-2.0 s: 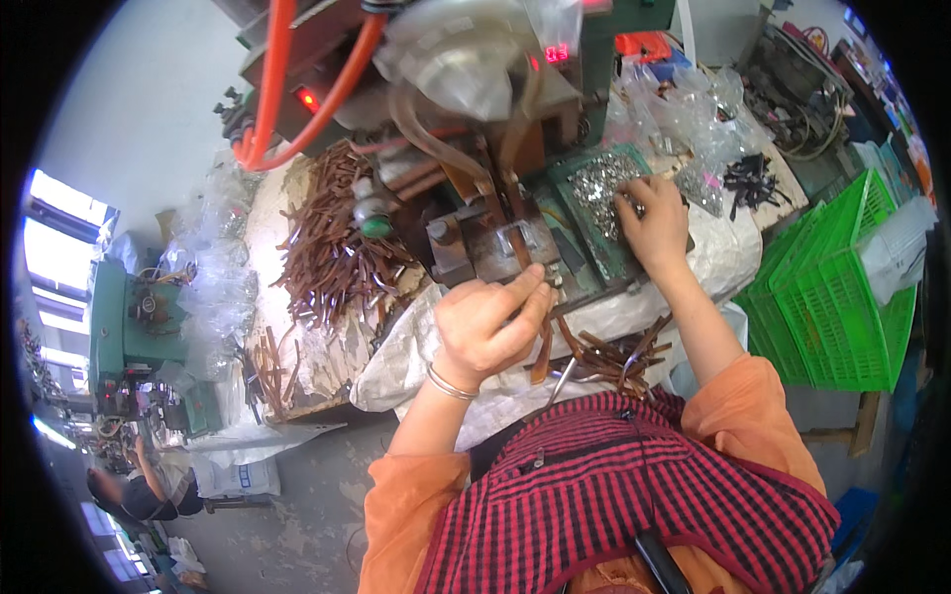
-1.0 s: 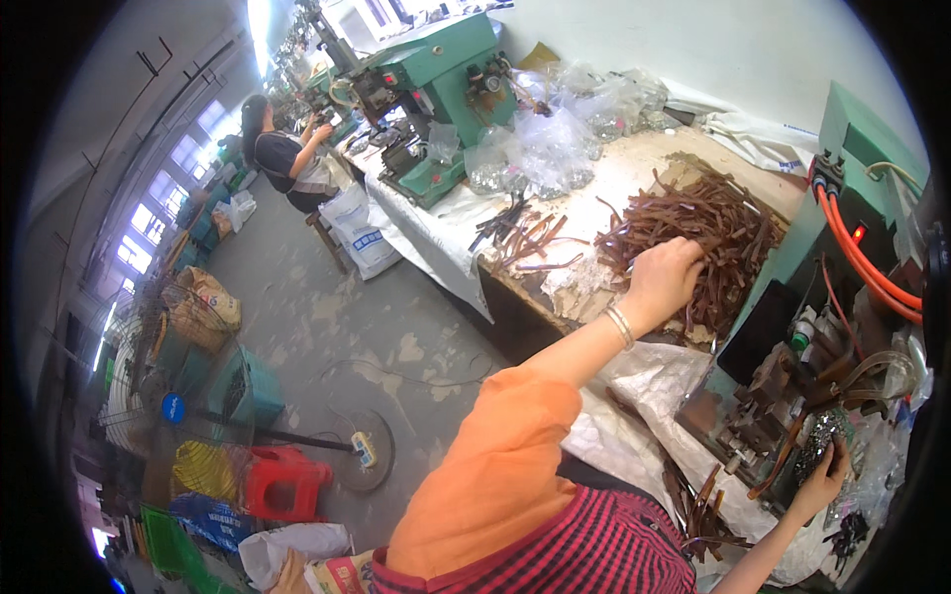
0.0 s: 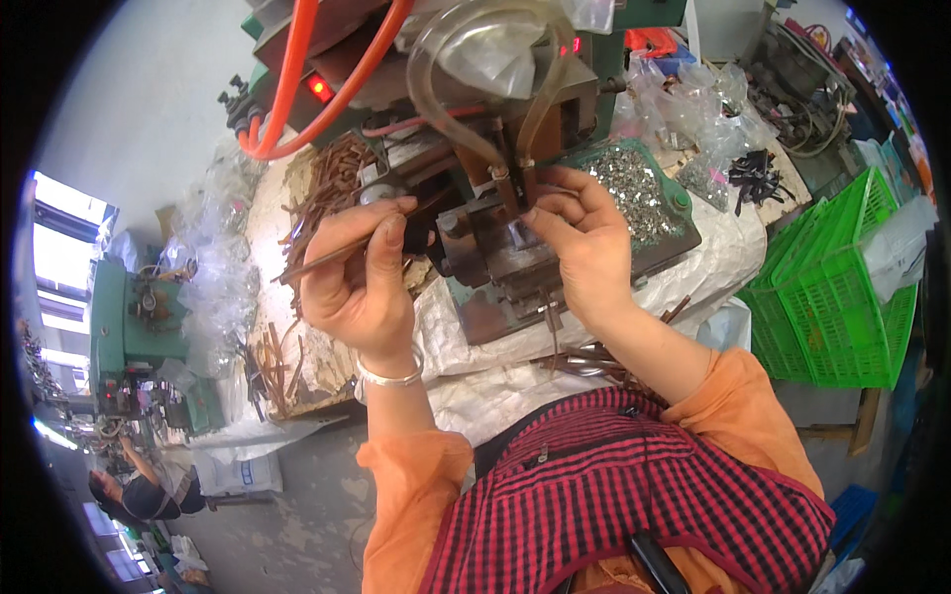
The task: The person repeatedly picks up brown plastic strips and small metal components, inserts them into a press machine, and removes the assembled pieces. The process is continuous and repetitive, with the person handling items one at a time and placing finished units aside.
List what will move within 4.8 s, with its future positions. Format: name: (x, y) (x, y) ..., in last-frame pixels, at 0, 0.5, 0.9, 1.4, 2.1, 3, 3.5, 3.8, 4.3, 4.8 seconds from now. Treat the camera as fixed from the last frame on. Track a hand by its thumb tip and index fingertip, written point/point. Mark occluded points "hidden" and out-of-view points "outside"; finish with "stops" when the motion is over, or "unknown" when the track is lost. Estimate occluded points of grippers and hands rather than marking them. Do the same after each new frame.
brown plastic strip: (354, 247) (549, 289) (551, 289) (555, 291) (555, 291) hidden hidden hidden hidden hidden
brown plastic strip: hidden hidden hidden hidden hidden (579, 229) (569, 284) (579, 262) stops
left hand: (390, 217)/(370, 216) (566, 298)/(566, 293) (559, 312)/(565, 300) (366, 279)/(363, 269) (393, 248)/(385, 243) (595, 296)/(572, 290) (575, 309)/(568, 292) (581, 309)/(576, 296) (370, 289)/(368, 278) (347, 260)/(341, 247)
right hand: (529, 220)/(538, 178) (640, 198)/(644, 190) (644, 180)/(640, 172) (625, 196)/(623, 183) (605, 179)/(603, 152) (660, 196)/(663, 174) (667, 162)/(668, 157) (655, 177)/(653, 165) (636, 175)/(635, 165) (655, 191)/(651, 181)

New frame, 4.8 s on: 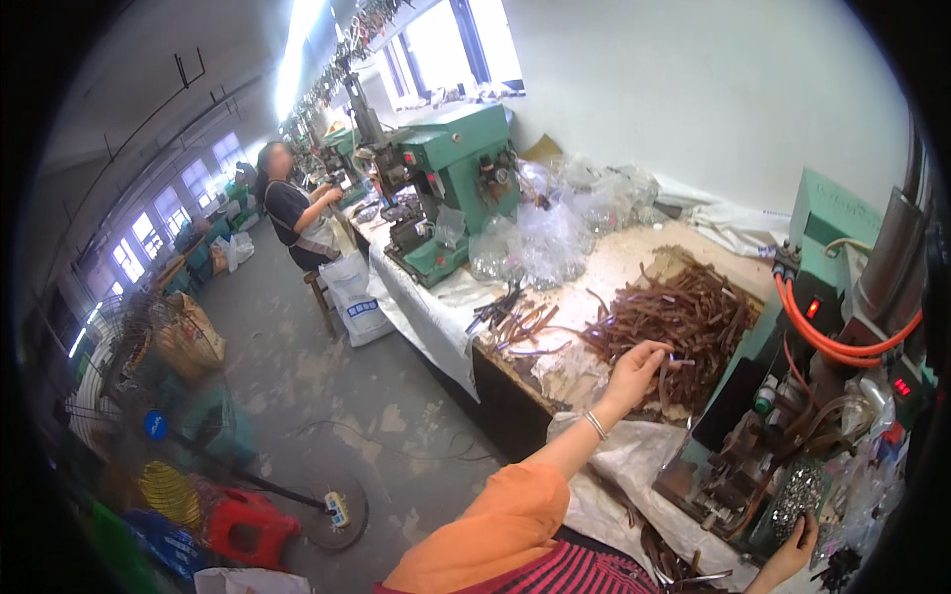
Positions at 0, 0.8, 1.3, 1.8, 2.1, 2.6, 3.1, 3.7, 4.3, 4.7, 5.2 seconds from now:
brown plastic strip: (666, 358) (772, 377) (751, 497) (752, 506) (753, 506) (753, 506) (753, 506) hidden hidden hidden hidden
brown plastic strip: hidden hidden hidden hidden hidden hidden (670, 361) (765, 428) (744, 507) stops
left hand: (666, 355)/(669, 344) (792, 405)/(784, 398) (735, 521)/(744, 513) (737, 513)/(752, 509) (666, 393)/(674, 388) (634, 337)/(631, 335) (675, 366)/(673, 364) (754, 432)/(760, 425) (745, 510)/(753, 507) (653, 363)/(659, 356) (604, 291)/(597, 289)
right hand: (803, 520)/(807, 512) (794, 467)/(813, 449) (780, 541)/(795, 537) (789, 500)/(794, 494) (804, 515)/(808, 510) (801, 502)/(806, 495) (784, 465)/(802, 450) (770, 487)/(797, 458) (809, 501)/(813, 501) (802, 511)/(809, 505) (802, 512)/(807, 506)

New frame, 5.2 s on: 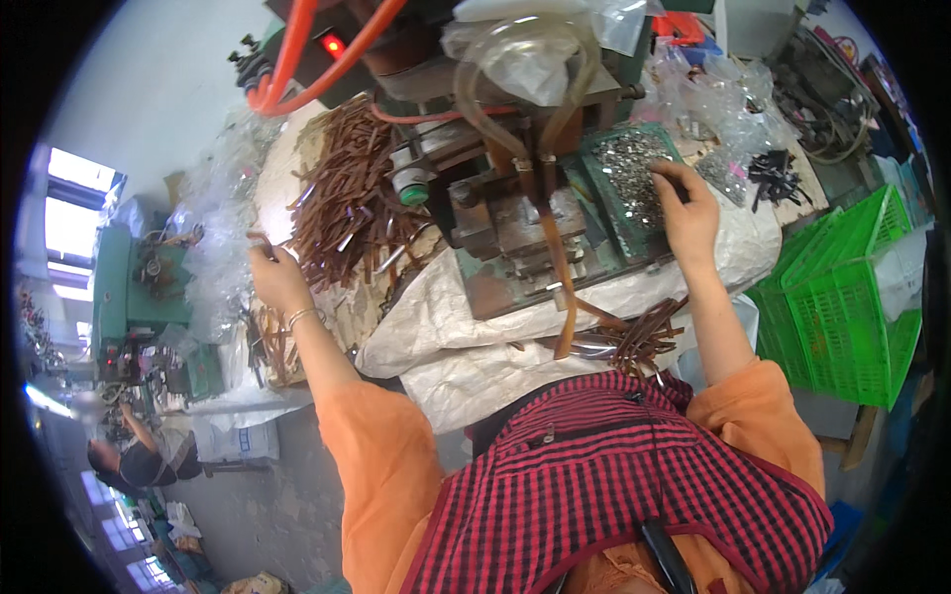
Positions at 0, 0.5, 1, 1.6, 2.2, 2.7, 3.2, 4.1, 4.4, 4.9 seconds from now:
brown plastic strip: (267, 242) (321, 246) (351, 206) (562, 266) (566, 269) (566, 269) (566, 269) hidden hidden hidden
brown plastic strip: hidden hidden hidden hidden hidden (280, 248) (337, 243) (558, 263) (574, 261) (599, 256)
left hand: (273, 247)/(269, 251) (332, 242)/(333, 240) (394, 184)/(386, 170) (569, 272)/(571, 267) (333, 251)/(334, 235) (283, 250)/(280, 248) (346, 249)/(343, 238) (567, 289)/(566, 280) (602, 277)/(575, 286) (420, 241)/(417, 241)
right hand: (658, 180)/(657, 171) (578, 176)/(581, 155) (542, 189)/(549, 148) (655, 178)/(657, 171) (664, 163)/(662, 150) (661, 179)/(658, 171) (570, 179)/(573, 155) (642, 184)/(649, 178) (657, 170)/(668, 153) (668, 152)/(674, 139)

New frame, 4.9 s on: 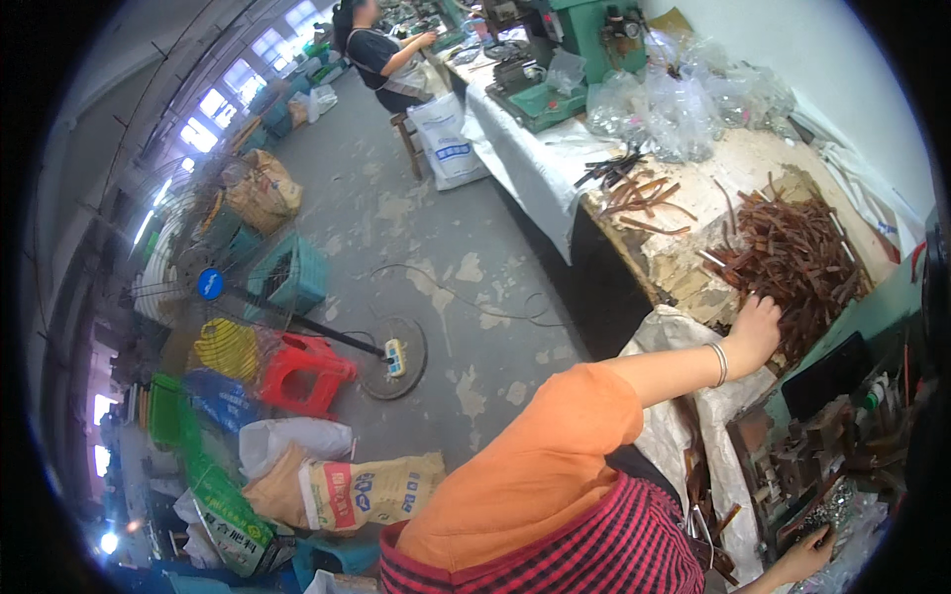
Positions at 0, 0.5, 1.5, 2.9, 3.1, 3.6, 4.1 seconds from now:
brown plastic strip: hidden hidden (854, 439) (806, 500) (806, 500) (806, 500) hidden
brown plastic strip: hidden hidden hidden (688, 221) (705, 145) (723, 236) (873, 378)
left hand: (765, 339)/(764, 334) (716, 278)/(731, 261) (839, 449)/(847, 442) (691, 256)/(685, 244) (697, 165)/(698, 162) (729, 253)/(733, 243) (873, 384)/(877, 373)
right hand: (829, 524)/(835, 525) (814, 539)/(819, 535) (814, 507)/(841, 492) (812, 547)/(821, 542) (819, 533)/(826, 528) (831, 485)/(846, 475) (837, 465)/(863, 451)

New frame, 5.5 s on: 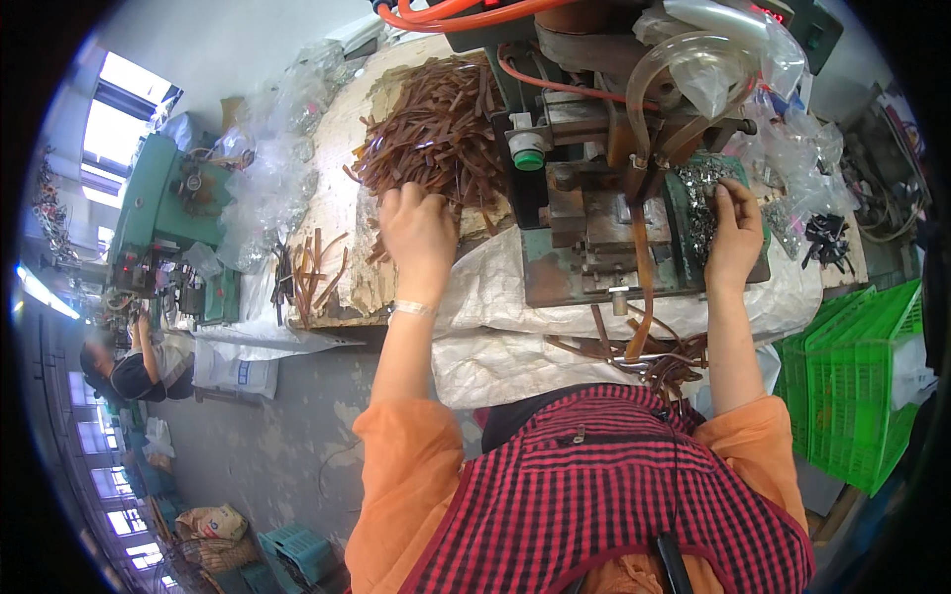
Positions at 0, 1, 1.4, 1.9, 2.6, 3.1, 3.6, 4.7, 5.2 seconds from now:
brown plastic strip: hidden (452, 209) (647, 283) (648, 283) (647, 281) (647, 281) (647, 281) hidden hidden
brown plastic strip: hidden hidden hidden hidden hidden hidden (558, 228) (646, 282) (646, 282)
left hand: (435, 211)/(434, 205) (469, 206)/(463, 196) (635, 297)/(640, 285) (638, 289)/(649, 285) (446, 173)/(464, 152) (418, 191)/(428, 160) (550, 255)/(540, 241) (396, 181)/(393, 173) (416, 158)/(402, 162)
right hand: (722, 191)/(722, 180) (651, 198)/(672, 167) (666, 220)/(672, 177) (691, 210)/(696, 199) (721, 205)/(720, 197) (692, 215)/(694, 199) (643, 197)/(661, 158) (716, 218)/(725, 210) (754, 246)/(753, 235)

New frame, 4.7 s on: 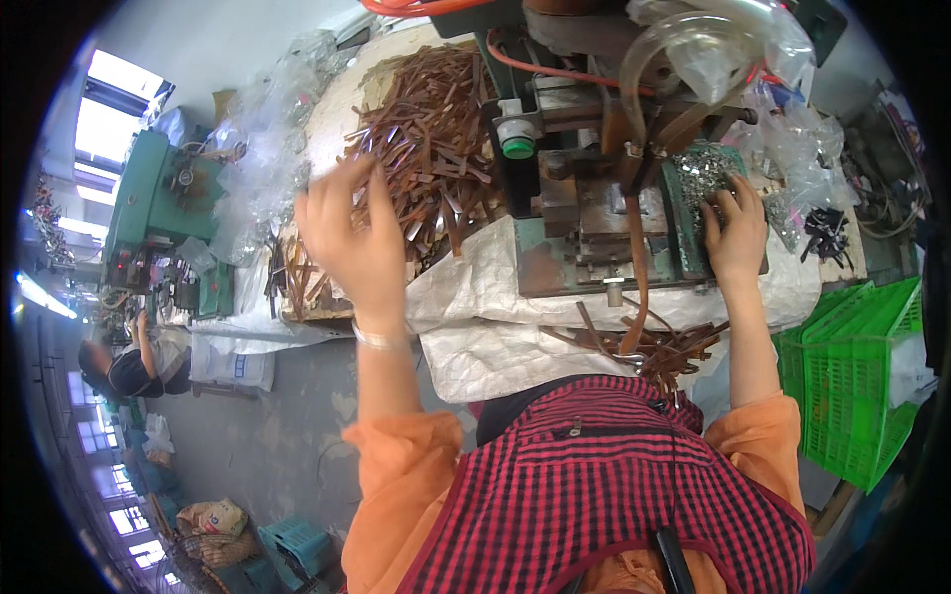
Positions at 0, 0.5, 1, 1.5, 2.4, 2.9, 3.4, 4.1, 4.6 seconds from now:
brown plastic strip: hidden (371, 155) (421, 209) (564, 207) (665, 245) (665, 245) (665, 245) hidden hidden
brown plastic strip: hidden hidden hidden hidden hidden hidden (444, 174) (593, 233) (630, 267)
left hand: (379, 174)/(374, 166) (401, 149)/(387, 154) (437, 197)/(441, 198) (587, 232)/(574, 218) (454, 158)/(445, 147) (400, 159)/(396, 154) (459, 163)/(451, 172) (608, 260)/(609, 244) (638, 281)/(645, 275)
right hand: (708, 204)/(717, 196) (748, 232)/(747, 221) (636, 186)/(655, 147) (645, 202)/(657, 147) (742, 202)/(748, 189) (741, 201)/(741, 185) (688, 161)/(702, 130) (693, 216)/(700, 174) (747, 188)/(747, 187)

